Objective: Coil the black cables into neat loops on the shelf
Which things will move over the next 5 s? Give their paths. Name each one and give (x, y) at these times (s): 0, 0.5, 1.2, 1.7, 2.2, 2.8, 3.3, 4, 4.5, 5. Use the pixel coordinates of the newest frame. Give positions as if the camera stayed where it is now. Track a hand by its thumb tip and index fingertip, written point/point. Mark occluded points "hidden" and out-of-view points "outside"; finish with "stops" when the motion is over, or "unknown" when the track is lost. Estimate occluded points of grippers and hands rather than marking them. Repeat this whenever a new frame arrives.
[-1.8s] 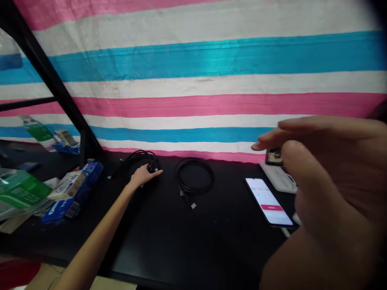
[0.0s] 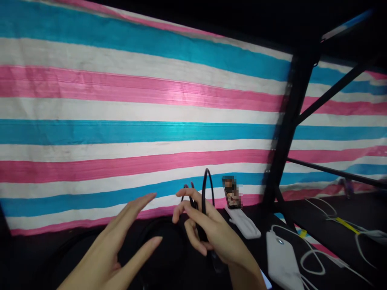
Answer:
black cable: (203, 213) (165, 235) (162, 231) (143, 227) (167, 216) (158, 220) (154, 224) (148, 226) (156, 236) (134, 236)
left hand: (149, 243)/(150, 201) (147, 210)/(155, 189) (137, 214)/(145, 202) (103, 196)/(105, 186) (106, 233)/(119, 206) (99, 202)/(107, 203) (120, 226)/(118, 235) (109, 212)/(110, 216) (129, 204)/(134, 206) (106, 211)/(111, 215)
right hand: (184, 202)/(175, 195) (172, 227)/(154, 222) (179, 196)/(172, 200) (169, 217)/(164, 226) (199, 179)/(189, 175) (181, 195)/(169, 193) (172, 209)/(157, 201) (163, 223)/(141, 226) (147, 225)/(138, 252) (154, 255)/(140, 254)

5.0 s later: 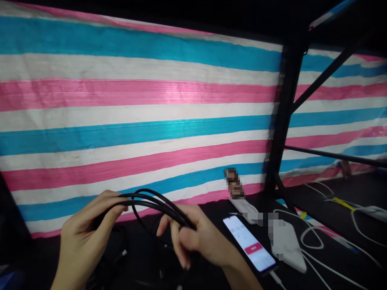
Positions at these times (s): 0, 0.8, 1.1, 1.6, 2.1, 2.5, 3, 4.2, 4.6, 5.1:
black cable: (151, 222) (166, 223) (179, 223) (173, 203) (180, 215) (172, 198) (170, 218) (178, 200) (180, 191) (184, 189)
left hand: (124, 203)/(128, 207) (117, 210)/(120, 218) (125, 230)/(120, 244) (103, 203)/(107, 209) (162, 205)/(164, 205) (95, 197)/(102, 197) (131, 203)/(128, 200) (151, 192)/(154, 203) (162, 197)/(166, 217) (162, 200)/(163, 205)
right hand: (171, 231)/(157, 236) (188, 209)/(186, 212) (198, 202)/(192, 210) (207, 181)/(204, 199) (190, 190)/(180, 201) (244, 166)/(234, 176) (212, 183)/(199, 188) (197, 184)/(213, 211) (206, 190)/(217, 221) (212, 202)/(218, 233)

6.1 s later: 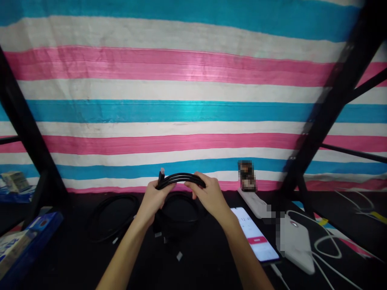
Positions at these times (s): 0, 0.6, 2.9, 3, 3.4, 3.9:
black cable: (180, 197) (179, 200) (178, 211) stops
black cable: (112, 217) (112, 217) (119, 215) (122, 217) (128, 216) hidden
left hand: (177, 183)/(166, 193) (167, 179)/(164, 191) (105, 206)/(99, 207) (108, 207)/(101, 208) (117, 203)/(110, 204) unknown
right hand: (186, 181)/(189, 185) (192, 187)/(191, 195) (192, 194)/(191, 191) (189, 197)/(188, 192) (187, 196)/(185, 195) (183, 194)/(180, 193)

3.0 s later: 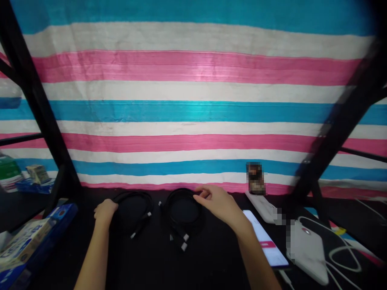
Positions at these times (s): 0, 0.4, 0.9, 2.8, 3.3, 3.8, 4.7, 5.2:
black cable: (129, 212) (136, 212) hidden (160, 170) (160, 179) (176, 205) (188, 197) (181, 186)
left hand: (117, 201)/(111, 202) (125, 198)/(119, 198) unknown
right hand: (196, 196)/(195, 192) (193, 195)/(191, 194) (190, 193)/(187, 192) (250, 158)/(238, 157) (246, 158)/(235, 161) (200, 177)/(185, 175) (200, 182)/(199, 173) (204, 170)/(197, 174)

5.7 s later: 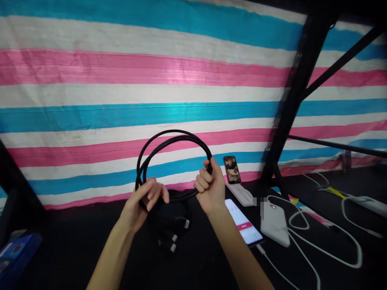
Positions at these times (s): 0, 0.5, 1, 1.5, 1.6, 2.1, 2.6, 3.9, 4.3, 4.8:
black cable: (174, 167) (168, 172) (171, 182) (167, 187) (169, 178) (179, 165) (166, 180) (165, 160) (171, 163) (169, 164)
left hand: (155, 177)/(149, 200) (138, 162)/(142, 185) (155, 172)/(153, 158) (157, 182)/(143, 199) (157, 176)/(150, 195) (159, 169)/(156, 172) (152, 169)/(142, 190) (151, 168)/(153, 178) (156, 171)/(151, 171) (156, 172)/(150, 172)
right hand: (211, 156)/(206, 166) (183, 165)/(193, 150) (183, 167)/(185, 162) (185, 166)/(197, 182) (191, 162)/(203, 180) (209, 159)/(214, 181) (180, 168)/(182, 152) (178, 166)/(180, 180) (183, 165)/(187, 177) (186, 163)/(188, 176)

